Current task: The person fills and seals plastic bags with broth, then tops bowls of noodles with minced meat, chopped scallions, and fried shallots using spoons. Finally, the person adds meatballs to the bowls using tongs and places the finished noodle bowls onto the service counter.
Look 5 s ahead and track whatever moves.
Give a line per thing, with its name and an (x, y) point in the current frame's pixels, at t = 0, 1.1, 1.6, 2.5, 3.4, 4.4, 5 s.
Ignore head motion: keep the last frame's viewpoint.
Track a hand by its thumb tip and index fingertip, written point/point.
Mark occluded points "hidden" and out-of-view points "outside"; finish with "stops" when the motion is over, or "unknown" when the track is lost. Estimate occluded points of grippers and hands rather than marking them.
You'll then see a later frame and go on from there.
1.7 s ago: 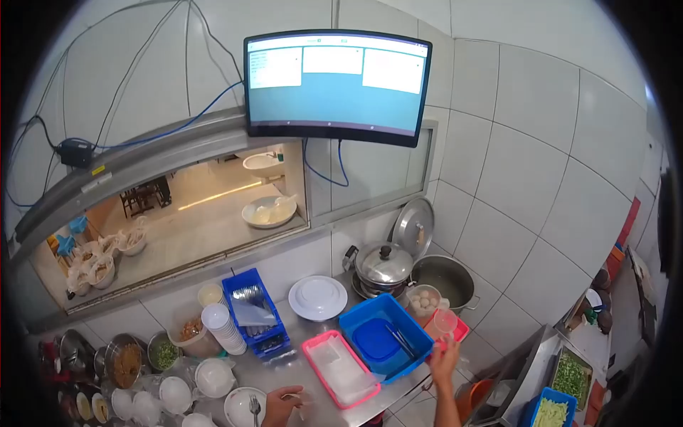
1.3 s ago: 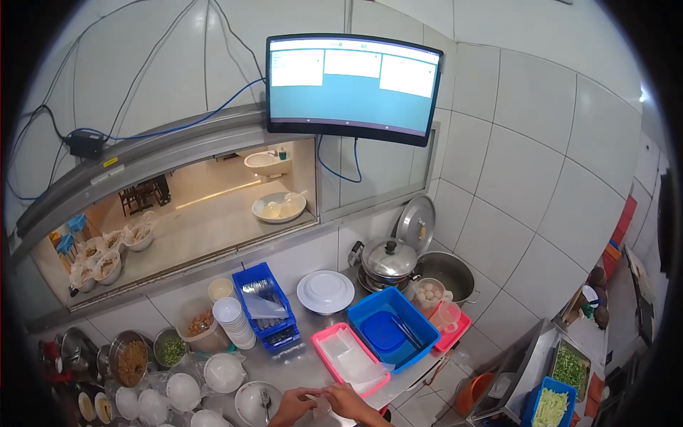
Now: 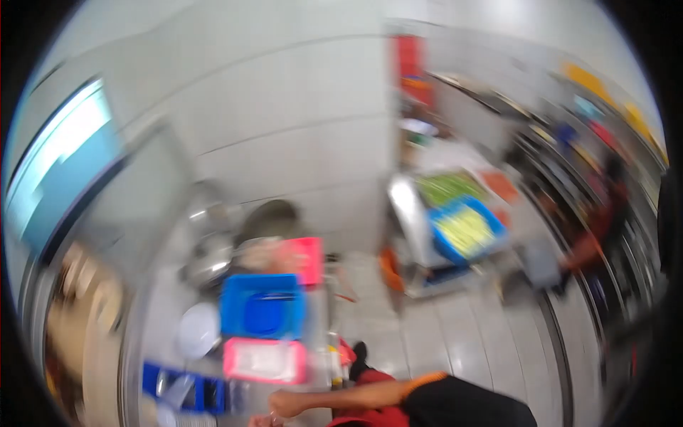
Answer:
small clear plastic bag of broth: (274, 421) (279, 424) (233, 411) (144, 404) (124, 407) (165, 404) (143, 412)
left hand: (270, 422)/(273, 423) (267, 417)/(265, 416) (231, 408)/(224, 404) (136, 383)/(131, 373) (105, 385)/(100, 379) (145, 389)/(146, 385) (127, 402)/(127, 389)
right hand: (276, 413)/(281, 411) (271, 409)/(267, 409) (252, 405)/(241, 411) (106, 374)/(108, 370) (105, 359)/(87, 373) (171, 385)/(152, 377) (133, 389)/(115, 395)

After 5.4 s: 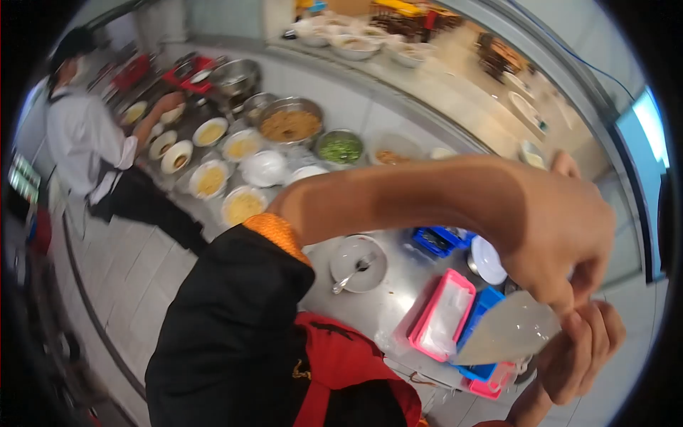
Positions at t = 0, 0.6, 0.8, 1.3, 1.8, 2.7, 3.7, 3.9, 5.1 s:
small clear plastic bag of broth: (512, 329) (452, 312) (445, 317) (408, 343) (394, 336) (397, 331) (402, 323) (411, 314) (551, 152)
left hand: (552, 305)/(551, 293) (451, 331)/(451, 317) (446, 336)/(444, 323) (418, 327)/(416, 322) (408, 325)/(401, 322) (404, 320)/(405, 317) (405, 318)/(406, 315) (413, 310)/(412, 307) (378, 311)/(387, 306)
right hand: (569, 315)/(582, 314) (468, 314)/(473, 316) (457, 320)/(461, 322) (425, 324)/(424, 328) (407, 324)/(425, 314) (410, 319)/(412, 315) (416, 321)/(417, 319) (424, 312)/(425, 311) (571, 144)/(572, 145)

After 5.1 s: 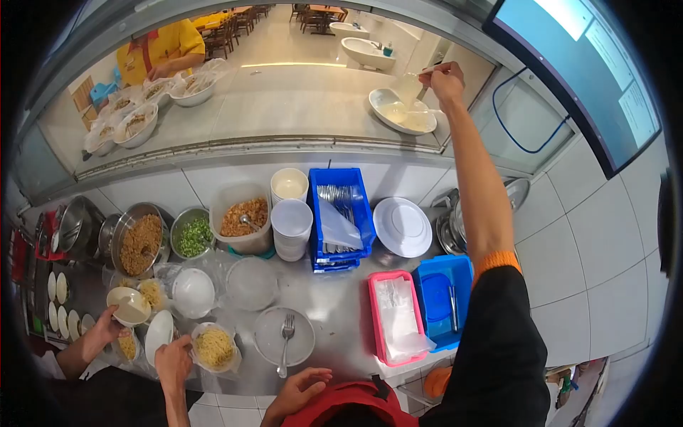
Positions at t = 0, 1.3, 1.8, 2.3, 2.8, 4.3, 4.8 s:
small clear plastic bag of broth: hidden (400, 305) (426, 299) (517, 294) (454, 319) (476, 295) (482, 280)
left hand: (324, 386)/(330, 373) (376, 353)/(378, 343) (417, 301)/(414, 300) (409, 316)/(406, 291) (453, 314)/(449, 318) (471, 292)/(474, 290) (477, 276)/(481, 274)
right hand: (432, 67)/(433, 67) (403, 303)/(404, 303) (435, 298)/(433, 299) (527, 286)/(520, 282) (455, 323)/(466, 328) (520, 293)/(520, 292) (508, 290)/(505, 296)

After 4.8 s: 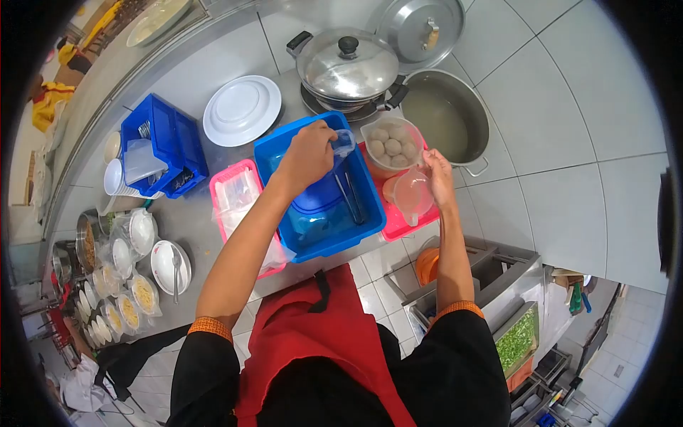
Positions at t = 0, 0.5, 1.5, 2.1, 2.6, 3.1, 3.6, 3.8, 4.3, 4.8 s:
small clear plastic bag of broth: (341, 145) (353, 137) (350, 144) (349, 140) (348, 142) (349, 141) (350, 141) (350, 142) (350, 145) (328, 146)
clear plastic jug of meatballs and broth: (392, 145) (397, 139) (394, 135) (396, 133) (397, 131) (396, 130) (396, 129) (396, 130) (396, 132) (404, 140)
left hand: (326, 142)/(336, 136) (339, 139)/(346, 129) (342, 143)/(348, 128) (341, 140)/(346, 126) (343, 140)/(347, 124) (342, 139)/(347, 124) (344, 139)/(348, 124) (345, 140)/(349, 125) (347, 142)/(351, 126) (325, 139)/(329, 127)
right hand: (425, 152)/(424, 163) (433, 137)/(436, 149) (432, 128)/(433, 141) (432, 123)/(436, 137) stops

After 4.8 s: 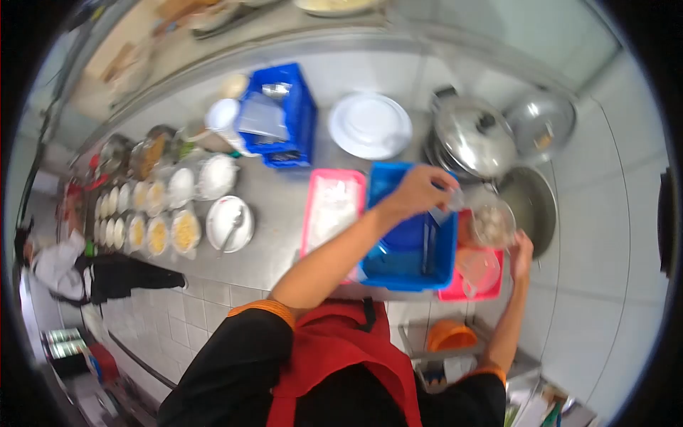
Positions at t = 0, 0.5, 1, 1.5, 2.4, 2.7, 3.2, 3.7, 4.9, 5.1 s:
small clear plastic bag of broth: (448, 204) (313, 210) (280, 226) (273, 228) (240, 197) (193, 163) (164, 130) (137, 128) (159, 157) (153, 162)
left hand: (449, 198)/(455, 189) (309, 221)/(318, 207) (274, 227)/(275, 220) (267, 215)/(265, 210) (239, 175)/(243, 180) (183, 155)/(192, 128) (171, 106)/(171, 96) (138, 92)/(141, 87) (156, 130)/(162, 123) (151, 142)/(164, 131)
right hand: (519, 236)/(513, 232) (324, 217)/(319, 205) (279, 220)/(282, 219) (273, 217)/(276, 218) (248, 187)/(247, 178) (186, 140)/(184, 135) (143, 86)/(158, 82) (135, 94)/(103, 106) (170, 141)/(161, 134) (159, 144)/(154, 141)

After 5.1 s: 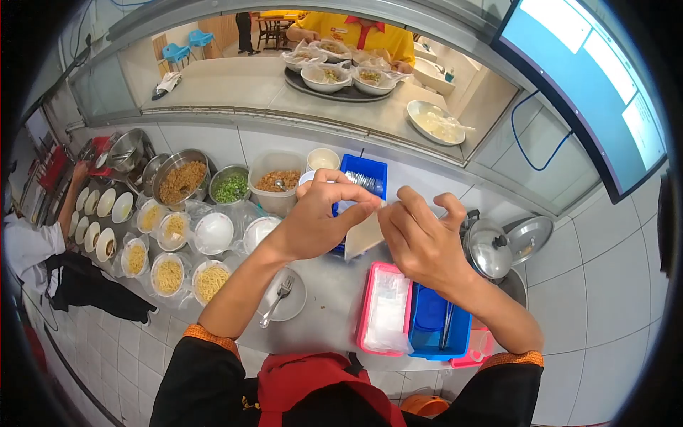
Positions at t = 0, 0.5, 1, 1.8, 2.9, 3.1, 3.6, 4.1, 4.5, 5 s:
small clear plastic bag of broth: (363, 235) (338, 272) (326, 273) (337, 300) (343, 309) (343, 305) (345, 301) (350, 296) (348, 299) (362, 292)
left hand: (374, 216)/(375, 208) (345, 268)/(344, 261) (336, 280)/(338, 273) (340, 286)/(337, 284) (348, 288)/(349, 284) (346, 286)/(345, 282) (343, 297)/(342, 293) (355, 289)/(356, 282) (352, 292)/(352, 289) (361, 286)/(361, 282)
right hand: (394, 225)/(396, 222) (361, 264)/(353, 250) (342, 273)/(342, 268) (348, 286)/(350, 288) (349, 290)/(363, 279) (347, 286)/(356, 277) (349, 290)/(354, 280) (362, 289)/(362, 280) (362, 293)/(357, 285) (371, 277)/(369, 282)

